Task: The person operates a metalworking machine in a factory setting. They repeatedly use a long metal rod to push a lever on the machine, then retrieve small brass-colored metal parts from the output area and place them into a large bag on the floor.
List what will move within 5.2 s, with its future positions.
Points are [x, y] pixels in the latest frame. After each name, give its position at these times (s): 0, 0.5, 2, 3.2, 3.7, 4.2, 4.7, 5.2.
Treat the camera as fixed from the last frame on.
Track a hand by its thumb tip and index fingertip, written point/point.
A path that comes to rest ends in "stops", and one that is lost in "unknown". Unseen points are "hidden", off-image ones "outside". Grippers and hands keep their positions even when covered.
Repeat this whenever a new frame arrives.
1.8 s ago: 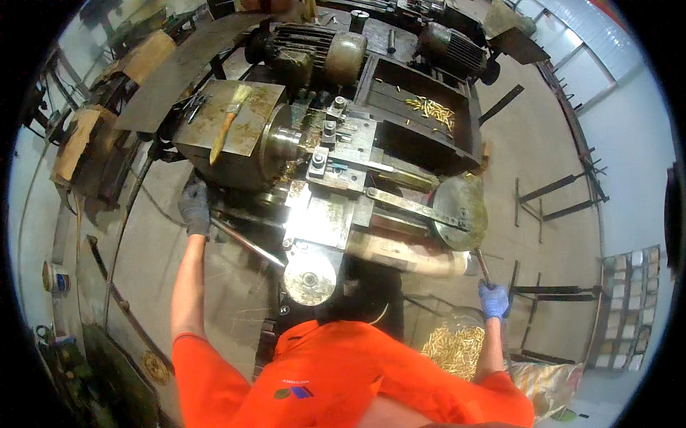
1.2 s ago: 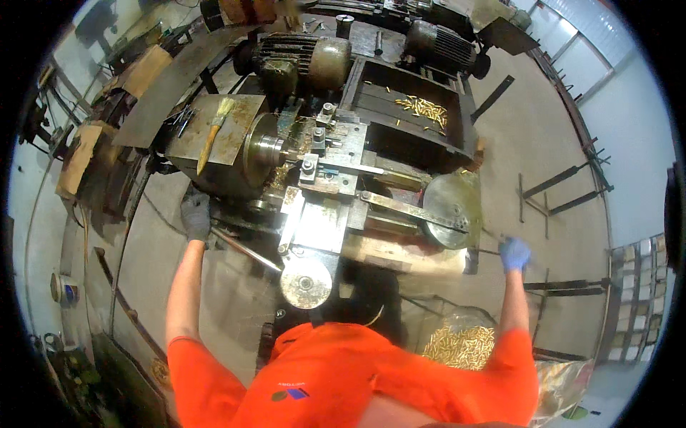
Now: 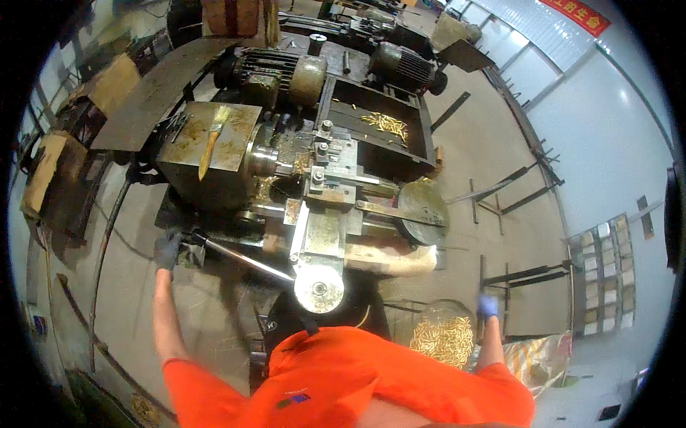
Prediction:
long steel lever bar: [101, 262] [101, 262] [101, 262] [101, 269] [104, 270] [141, 284] stops
small brass part: hidden hidden hidden hidden hidden [277, 170] [317, 248] [345, 279]
left hand: [178, 234]/[175, 231] [192, 259]/[185, 254] [178, 291]/[175, 287] [96, 272]/[92, 267] [93, 277]/[97, 286] [138, 299]/[141, 313] [212, 274]/[215, 267] [348, 267]/[337, 279]
right hand: [479, 295]/[479, 299] [472, 256]/[473, 266] [355, 157]/[370, 150] [333, 148]/[343, 145] [335, 138]/[349, 132] [270, 183]/[287, 171] [321, 274]/[317, 259] [346, 294]/[346, 288]

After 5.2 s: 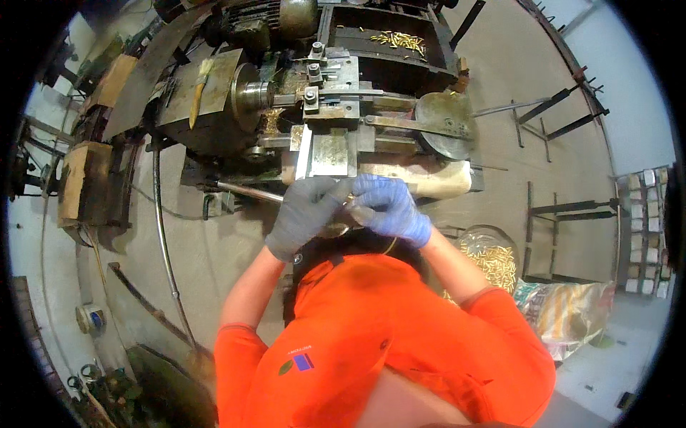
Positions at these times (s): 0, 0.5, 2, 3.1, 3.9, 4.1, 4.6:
wooden-handled paintbrush: [199, 92] [199, 92] [199, 92] [264, 86] [285, 43] [289, 61] [266, 29]
small brass part: [349, 199] [341, 199] [386, 93] hidden hidden hidden hidden
left hand: [348, 185]/[342, 200] [335, 201]/[344, 207] [281, 206]/[296, 207] [260, 98]/[259, 88] [285, 45]/[280, 44] [287, 67]/[284, 64] [264, 32]/[261, 35]
right hand: [352, 215]/[353, 210] [348, 228]/[357, 216] [391, 97]/[393, 94] [395, 202]/[397, 199] [408, 210]/[411, 206] [412, 212]/[415, 209] [417, 212]/[419, 209]

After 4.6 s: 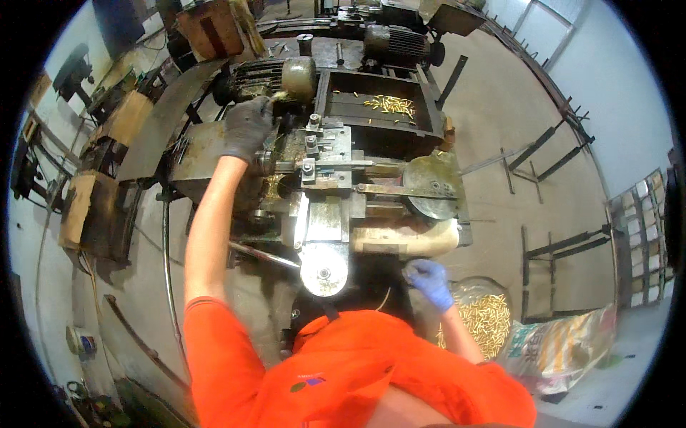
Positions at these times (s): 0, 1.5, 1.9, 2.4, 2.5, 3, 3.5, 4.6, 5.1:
wooden-handled paintbrush: [270, 101] hidden [213, 156] stops
metal offset wrench: hidden hidden hidden hidden hidden hidden [460, 224] [411, 165] [365, 143]
left hand: [268, 104]/[265, 106] [262, 223]/[257, 219] [264, 226]/[258, 224] [258, 231]/[254, 229] [254, 232]/[251, 229] [260, 229]/[255, 225] [266, 229]/[261, 226] [271, 225]/[267, 224] [272, 223]/[269, 228]
right hand: [407, 271]/[409, 268] [496, 295]/[497, 297] [478, 277]/[478, 282] [437, 202]/[439, 197] [437, 193]/[432, 190] [434, 186]/[425, 184] [478, 215]/[463, 214] [407, 223]/[409, 214] [395, 175]/[410, 168]

